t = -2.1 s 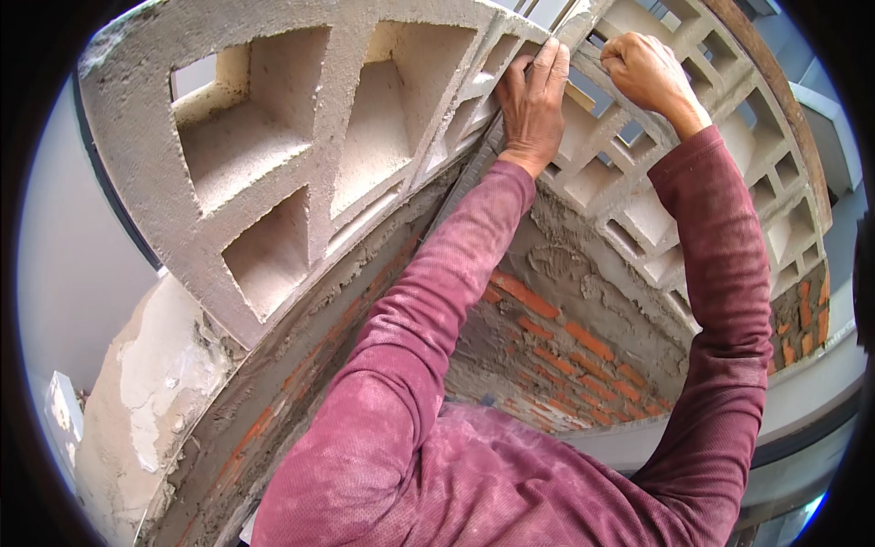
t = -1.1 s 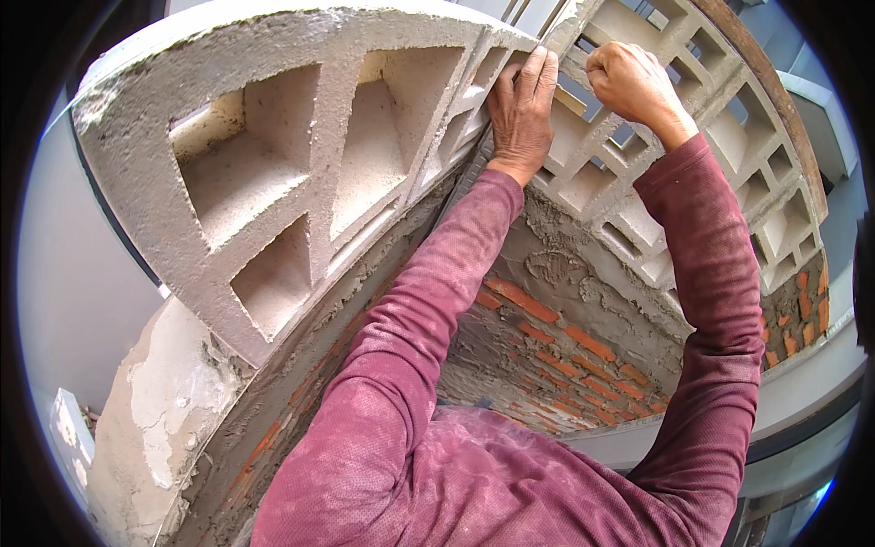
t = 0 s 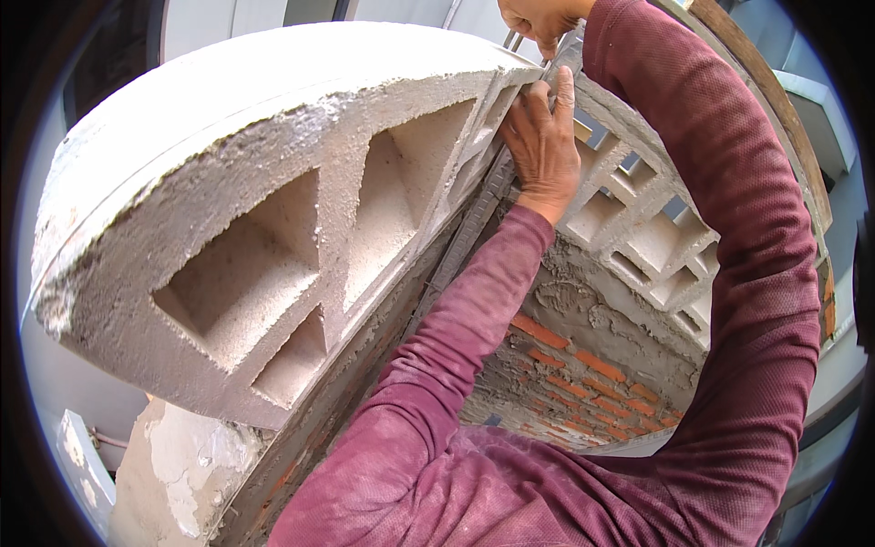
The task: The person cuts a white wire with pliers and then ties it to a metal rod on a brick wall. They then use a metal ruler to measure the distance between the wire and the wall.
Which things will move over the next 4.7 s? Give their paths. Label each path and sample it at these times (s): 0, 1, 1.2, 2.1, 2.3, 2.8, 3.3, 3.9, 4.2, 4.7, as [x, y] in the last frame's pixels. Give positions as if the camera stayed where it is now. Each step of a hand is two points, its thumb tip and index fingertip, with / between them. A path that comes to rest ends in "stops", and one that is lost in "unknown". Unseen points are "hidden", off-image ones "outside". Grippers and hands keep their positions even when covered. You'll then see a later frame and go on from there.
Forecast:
white string line: [116, 185] [160, 164] [163, 161] [161, 176] [144, 205] [242, 263] [268, 253] [271, 246] [260, 242] [229, 227]
left hand: [559, 122]/[563, 72] [553, 126]/[560, 69] [555, 127]/[560, 69] [596, 123]/[558, 60] [582, 117]/[552, 55] [576, 114]/[557, 52] [577, 114]/[557, 53] [580, 116]/[555, 53] [578, 121]/[561, 71] [578, 131]/[571, 115]
right hand: [551, 50]/[543, 33] [561, 50]/[551, 40] [556, 51]/[553, 43] [556, 43]/[550, 33] [552, 25]/[530, 10] [551, 30]/[544, 17] [567, 27]/[555, 29] [557, 29]/[557, 29] [562, 36]/[553, 33] [542, 37]/[531, 30]

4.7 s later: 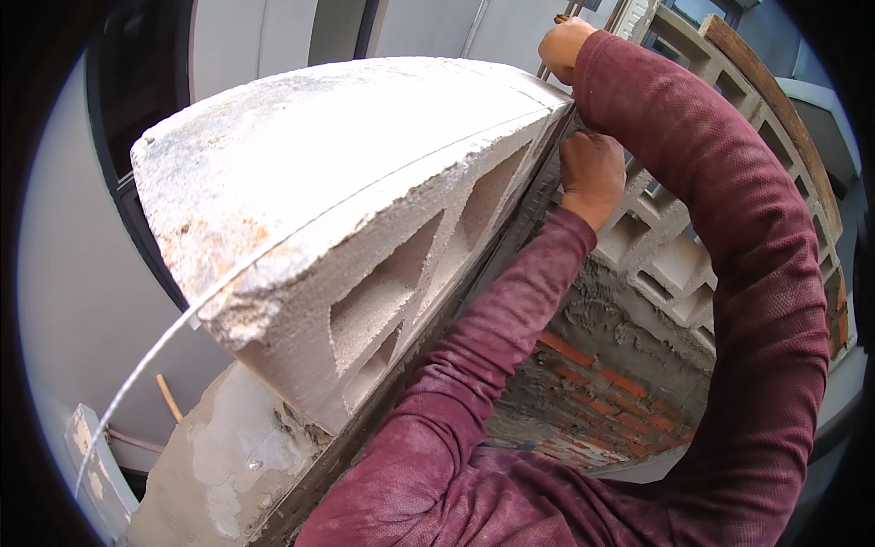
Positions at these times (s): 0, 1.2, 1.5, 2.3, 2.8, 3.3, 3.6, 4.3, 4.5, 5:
white string line: [280, 242] hidden hidden hidden [90, 261] hidden hidden hidden hidden hidden
left hand: [606, 156]/[599, 140] [605, 259]/[597, 244] [582, 492]/[584, 481] unknown
right hand: [569, 64]/[558, 56] [598, 13]/outside [669, 350]/[650, 336] [402, 534]/[393, 521] [441, 484]/[438, 478] [425, 468]/[430, 464] [411, 452]/[412, 448] [409, 448]/[409, 446] [407, 445]/[408, 444] [385, 471]/[386, 469]

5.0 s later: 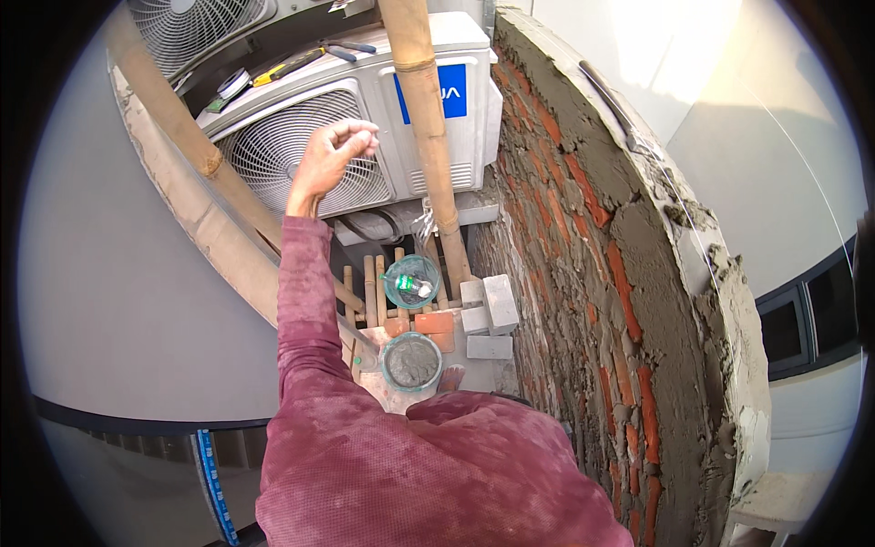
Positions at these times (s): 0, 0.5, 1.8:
yellow and black utility knife: [280, 70] [280, 70] [330, 55]
left hand: [368, 140]/[375, 131] [416, 30]/[419, 25] [350, 52]/[345, 32]
right hand: [536, 453]/[534, 453] [545, 415]/[542, 415] [524, 386]/[520, 378]

